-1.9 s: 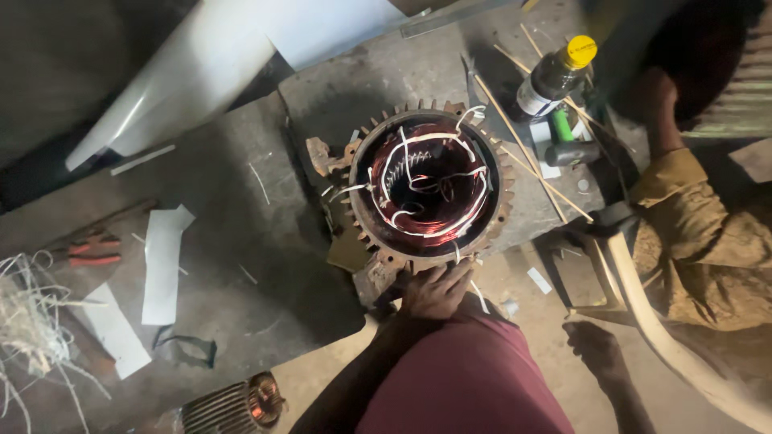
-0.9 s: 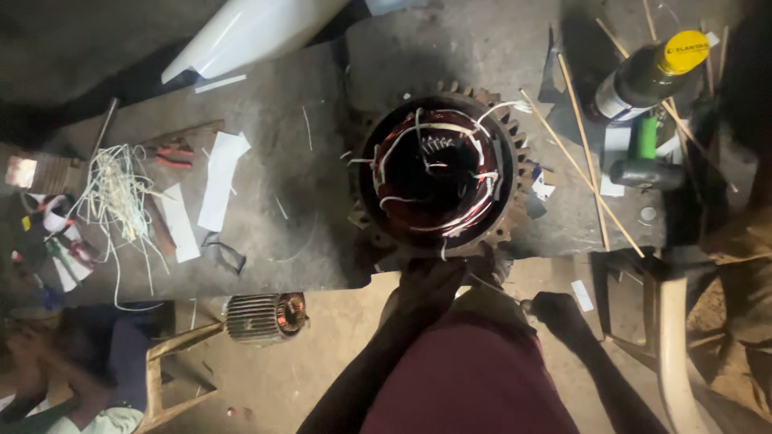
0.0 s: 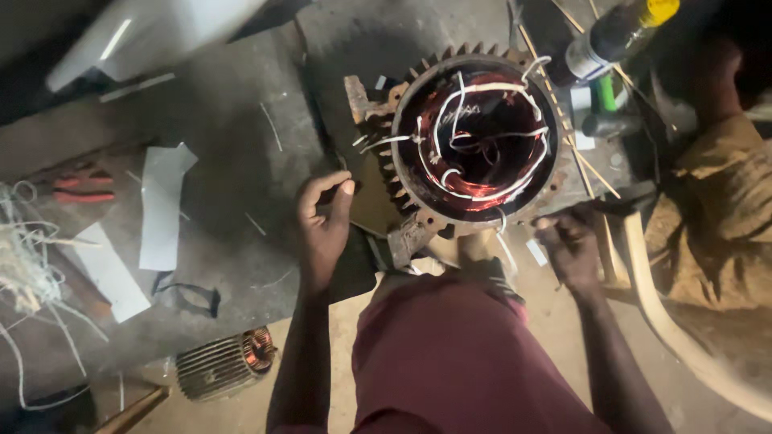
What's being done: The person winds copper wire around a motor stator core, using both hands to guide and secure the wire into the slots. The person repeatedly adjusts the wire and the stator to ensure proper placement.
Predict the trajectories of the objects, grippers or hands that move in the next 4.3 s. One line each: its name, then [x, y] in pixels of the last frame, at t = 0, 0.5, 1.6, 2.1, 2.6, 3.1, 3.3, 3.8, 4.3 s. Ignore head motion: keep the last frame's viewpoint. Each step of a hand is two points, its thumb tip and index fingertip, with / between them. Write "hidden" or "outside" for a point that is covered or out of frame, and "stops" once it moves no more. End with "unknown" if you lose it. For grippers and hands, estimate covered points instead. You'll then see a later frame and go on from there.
finned motor stator with copper windings: [474, 142] [474, 142] [474, 142] [474, 142] [474, 142] [474, 142] [473, 148] [484, 159] [474, 169]
left hand: [349, 186]/[344, 175] [389, 210]/[390, 201] [364, 207]/[363, 197] [343, 153]/[339, 136] [366, 20]/[361, 18] [340, 193]/[317, 171] [371, 260]/[347, 247] [357, 168]/[337, 151] [433, 13]/[424, 15]
right hand: [538, 221]/[535, 220] [515, 251]/[498, 250] [547, 253]/[537, 281] [589, 242]/[560, 228] [608, 175]/[585, 137] [499, 22]/[467, 33] [443, 54]/[419, 68] [529, 68]/[515, 77] [582, 160]/[565, 156]

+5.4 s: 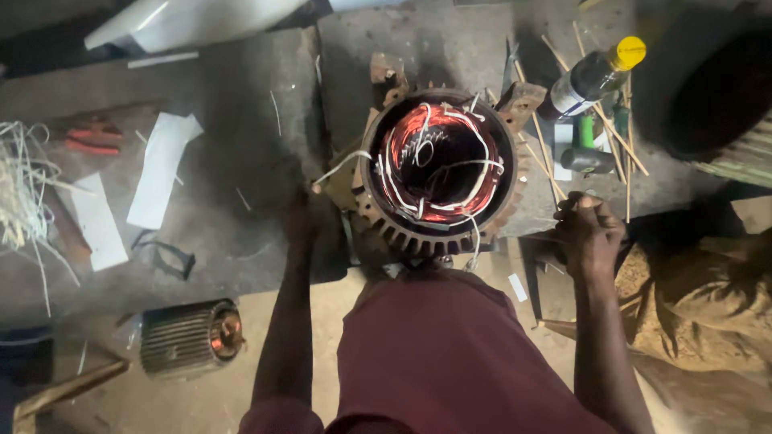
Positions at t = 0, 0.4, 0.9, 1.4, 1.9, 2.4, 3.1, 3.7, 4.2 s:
white sleeved lead wire: [341, 164] [298, 160] [331, 164] [346, 180] [316, 171] [319, 161] [337, 156] [346, 166] [354, 159]
left hand: [318, 177]/[313, 172] [234, 149]/[238, 151] [278, 153]/[280, 149] [311, 166]/[327, 160] [253, 157]/[268, 143] [274, 148]/[292, 141] [308, 138]/[287, 112] [304, 150]/[302, 137] [306, 143]/[305, 128]
right hand: [585, 195]/[571, 196] [587, 191]/[583, 199] [513, 160]/[517, 146] [534, 185]/[538, 167] [498, 136]/[495, 129] [252, 107]/[239, 79] [340, 117]/[338, 105] [334, 109]/[327, 81] [339, 129]/[317, 93]

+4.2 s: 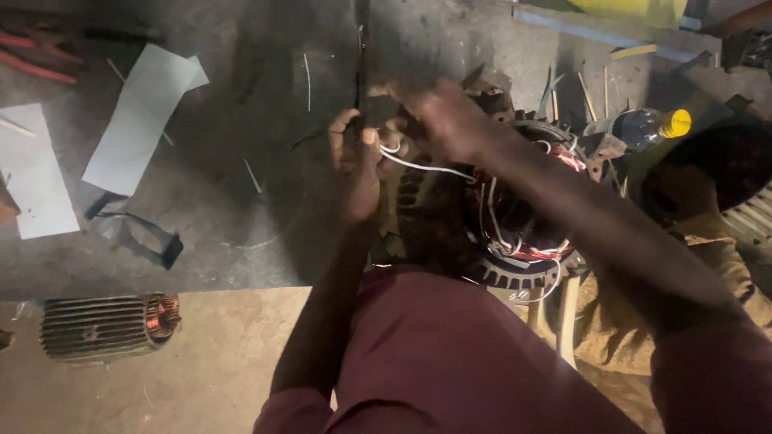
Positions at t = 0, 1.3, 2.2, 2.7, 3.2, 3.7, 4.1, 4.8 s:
white sleeved lead wire: [410, 164] [438, 186] hidden hidden hidden hidden hidden hidden
left hand: [368, 139]/[362, 118] [414, 167]/[411, 149] [440, 181]/[429, 124] [447, 177]/[451, 119] [452, 179]/[455, 119] [447, 178]/[450, 130] [444, 175]/[446, 128] [435, 171]/[440, 126]
right hand: [400, 128]/[386, 82] [611, 280]/[611, 276] [523, 319]/[527, 314] [440, 280]/[427, 265] [427, 279]/[427, 284] [410, 270]/[430, 246] [440, 309]/[454, 273] [468, 304]/[479, 286]

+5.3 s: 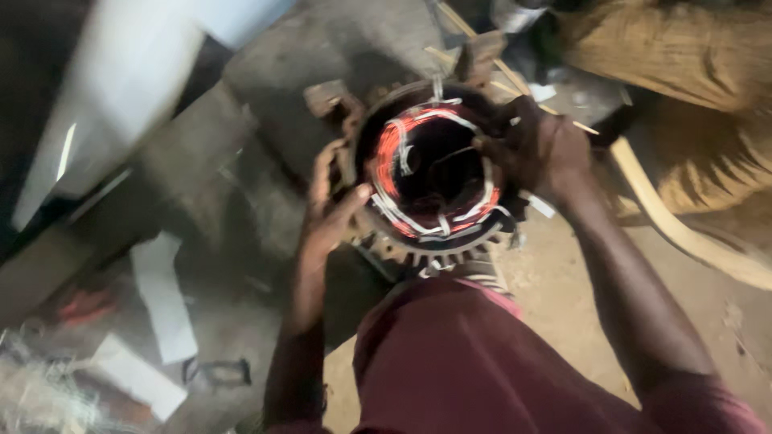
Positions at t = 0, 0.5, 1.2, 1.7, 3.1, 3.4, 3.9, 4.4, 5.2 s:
finned motor stator with copper windings: [432, 171] [447, 164] [459, 159] [457, 159] [457, 161] [457, 159] [455, 161] [449, 165] [440, 169]
left hand: [367, 189]/[345, 144] [387, 182]/[359, 137] [396, 174]/[369, 134] [396, 175]/[368, 135] [395, 178]/[368, 136] [394, 177]/[369, 137] [395, 180]/[370, 140] [388, 186]/[361, 148] [374, 188]/[355, 148]
right hand: [481, 149]/[506, 120] [472, 168]/[508, 110] [470, 254]/[453, 257] [443, 252]/[436, 258] [468, 252]/[436, 261] [463, 276]/[407, 271] [378, 288]/[411, 243] [451, 317]/[467, 291] [507, 230]/[526, 202]

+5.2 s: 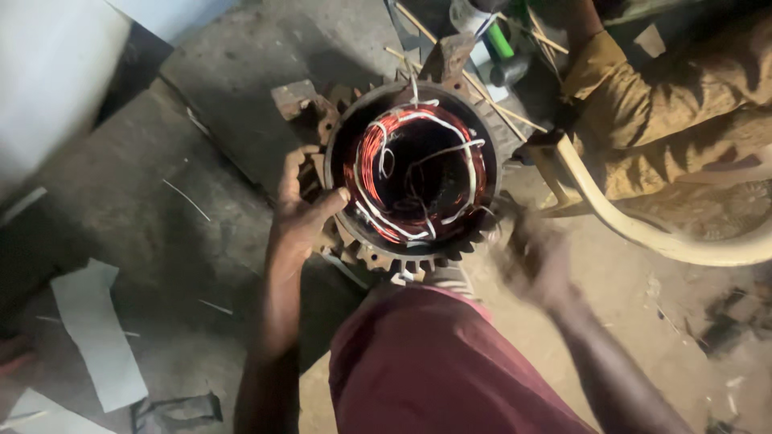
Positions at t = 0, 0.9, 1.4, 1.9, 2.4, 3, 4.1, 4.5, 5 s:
finned motor stator with copper windings: [415, 171] [428, 165] [433, 163] [431, 163] [426, 168] [411, 171] [409, 176] [431, 157] [449, 159]
left hand: [346, 193]/[322, 152] [365, 184]/[336, 140] [368, 187]/[340, 144] [367, 184]/[341, 143] [360, 189]/[330, 147] [342, 196]/[318, 154] [344, 195]/[303, 154] [363, 181]/[331, 153] [384, 198]/[372, 189]
right hand: [483, 228]/[498, 200] [432, 189]/[463, 122] [374, 282]/[376, 235] [367, 283]/[366, 227] [366, 278]/[355, 231] [469, 280]/[446, 260] [445, 155]/[463, 109] [467, 122]/[483, 103] [533, 95]/[546, 107]

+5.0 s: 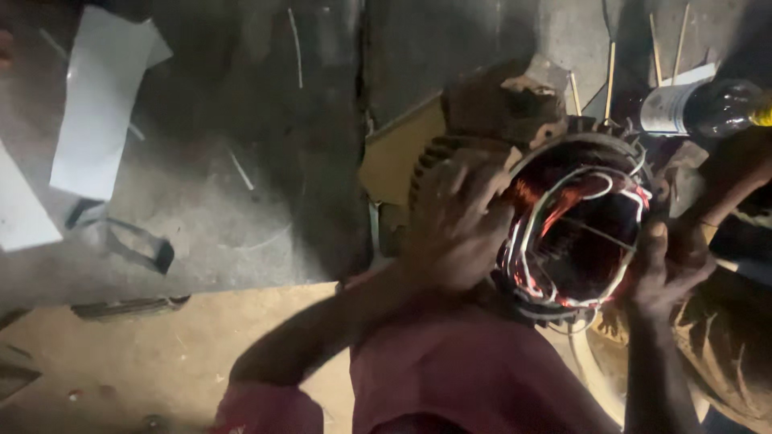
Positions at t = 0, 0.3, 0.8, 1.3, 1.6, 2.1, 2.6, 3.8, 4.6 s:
finned motor stator with copper windings: [561, 223] [563, 233] [564, 245] [563, 239] [562, 224] [573, 209] [576, 191] [551, 191] [562, 200]
white sleeved lead wire: hidden [444, 214] [444, 214] [443, 181] [464, 208] [483, 158] [493, 150] [481, 131] [489, 132]
left hand: [505, 222]/[504, 207] [481, 246]/[476, 232] [473, 240]/[480, 259] [488, 237]/[479, 213] [494, 220]/[470, 162] [505, 177]/[481, 132] [515, 186]/[482, 144] [513, 165]/[465, 108] [512, 167]/[483, 125]
right hand: [660, 227]/[650, 240] [666, 246]/[651, 247] [670, 259]/[656, 271] [657, 266]/[647, 260] [658, 247]/[654, 214] [591, 106]/[584, 113] [622, 80]/[599, 56] [563, 178]/[553, 165] [554, 162]/[537, 148]

